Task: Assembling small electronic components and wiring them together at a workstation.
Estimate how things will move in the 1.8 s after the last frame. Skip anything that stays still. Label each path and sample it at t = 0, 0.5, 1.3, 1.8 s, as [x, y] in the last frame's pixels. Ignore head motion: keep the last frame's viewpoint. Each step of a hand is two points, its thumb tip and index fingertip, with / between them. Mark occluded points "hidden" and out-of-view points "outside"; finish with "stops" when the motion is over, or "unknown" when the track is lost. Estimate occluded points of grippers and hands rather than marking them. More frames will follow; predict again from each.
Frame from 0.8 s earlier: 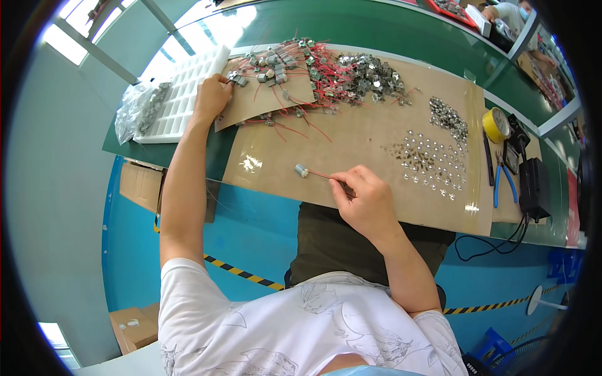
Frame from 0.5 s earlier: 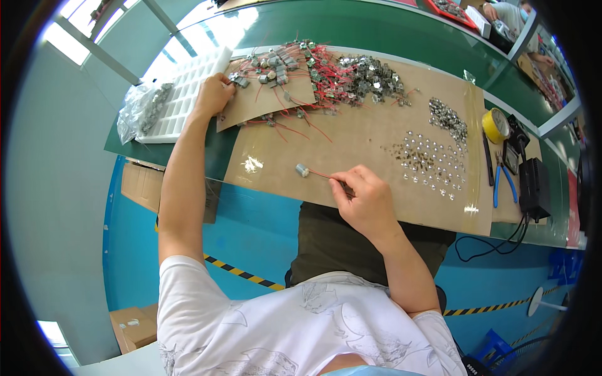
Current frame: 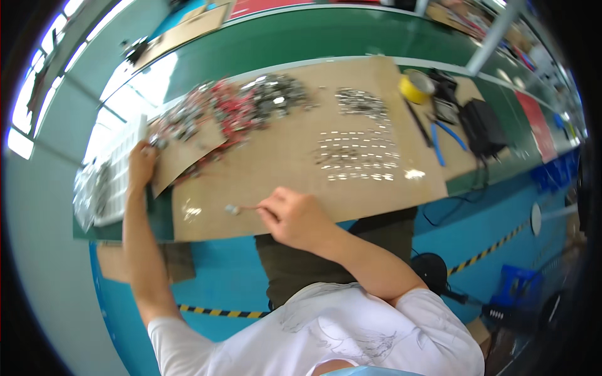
small gray component with red wires: [232, 209] [231, 208] [235, 207] [222, 215]
left hand: [152, 148]/[151, 145] [147, 156]/[144, 158] [282, 82]/[276, 87] [158, 174]/[152, 171]

